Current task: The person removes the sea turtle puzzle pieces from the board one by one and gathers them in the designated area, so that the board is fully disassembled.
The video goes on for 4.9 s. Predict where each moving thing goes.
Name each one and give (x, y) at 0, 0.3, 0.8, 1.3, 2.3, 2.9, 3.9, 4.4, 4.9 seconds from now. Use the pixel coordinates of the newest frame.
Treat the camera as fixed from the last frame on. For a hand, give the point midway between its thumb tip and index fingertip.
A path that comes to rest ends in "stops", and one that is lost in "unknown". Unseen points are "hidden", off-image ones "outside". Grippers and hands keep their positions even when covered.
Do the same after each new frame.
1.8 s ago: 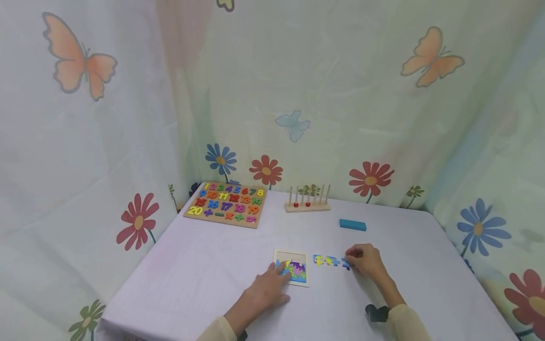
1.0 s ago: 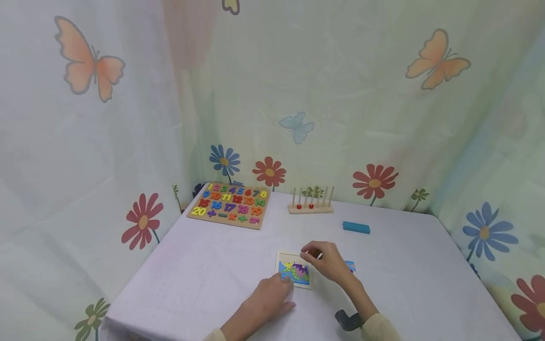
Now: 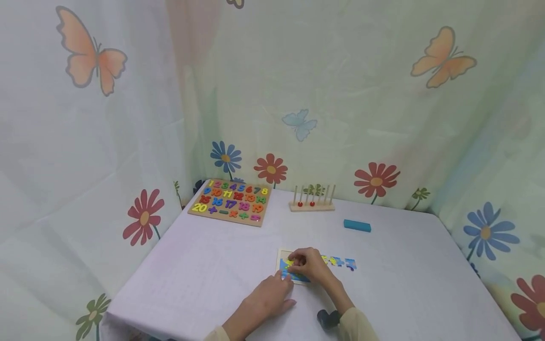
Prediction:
blue and yellow puzzle piece: (285, 264) (286, 264) (285, 265) (286, 264) (286, 262) (286, 263) (299, 255) (315, 255) (320, 265)
right hand: (300, 265) (300, 265) (300, 264) (300, 264) (301, 263) (301, 261) (316, 252) (330, 252) (336, 262)

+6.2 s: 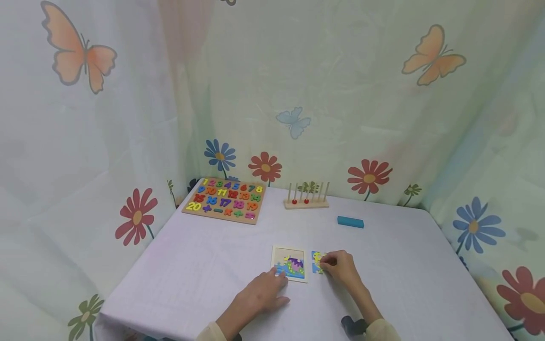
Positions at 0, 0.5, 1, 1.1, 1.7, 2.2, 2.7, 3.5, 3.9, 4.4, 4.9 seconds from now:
right hand: (333, 264) (333, 264) (332, 267) (332, 267) (328, 255) (313, 243) (298, 249) (300, 260) stops

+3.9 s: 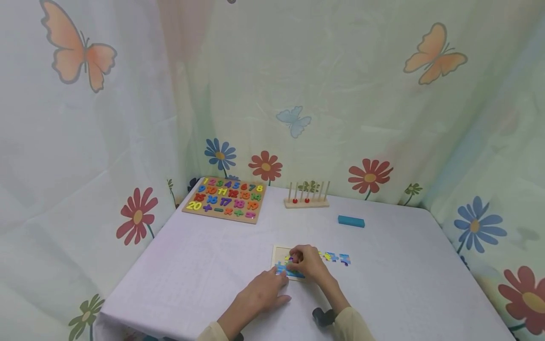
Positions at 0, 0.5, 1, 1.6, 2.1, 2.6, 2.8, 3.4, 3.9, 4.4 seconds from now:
right hand: (300, 260) (301, 260) (301, 260) (302, 259) (303, 253) (302, 253) (302, 252) (300, 257) (302, 256) (311, 251)

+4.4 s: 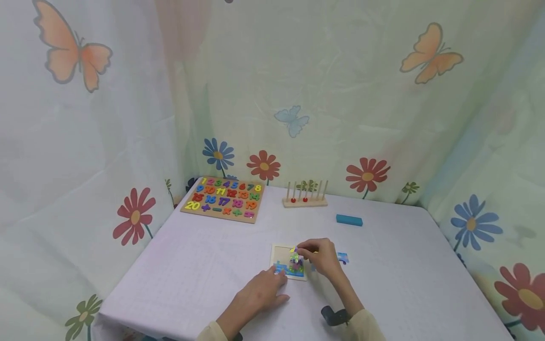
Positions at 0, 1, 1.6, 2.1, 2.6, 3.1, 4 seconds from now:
yellow, green and purple puzzle piece: (295, 256) (322, 258) (330, 264) (330, 270) stops
right hand: (309, 250) (337, 250) (345, 258) (346, 264) stops

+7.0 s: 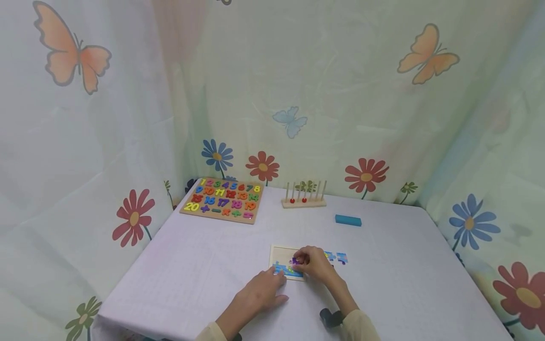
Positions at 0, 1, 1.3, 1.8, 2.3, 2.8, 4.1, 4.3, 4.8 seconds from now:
purple puzzle piece: (297, 261) (297, 261) (297, 260) (297, 260) (297, 259) (302, 254) (342, 258) (343, 263) (344, 270)
right hand: (305, 263) (306, 262) (306, 262) (306, 261) (309, 258) (316, 252) (354, 254) (357, 259) (360, 266)

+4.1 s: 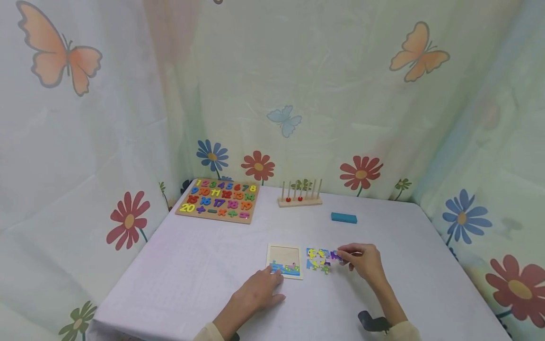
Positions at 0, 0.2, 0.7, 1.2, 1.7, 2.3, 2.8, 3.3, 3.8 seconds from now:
purple puzzle piece: (338, 256) (339, 260) (341, 267) (340, 266) (341, 267) hidden hidden hidden hidden
right hand: (350, 251) (353, 256) (356, 263) (358, 264) (357, 264) (335, 263) (327, 266) (328, 267) (326, 262)

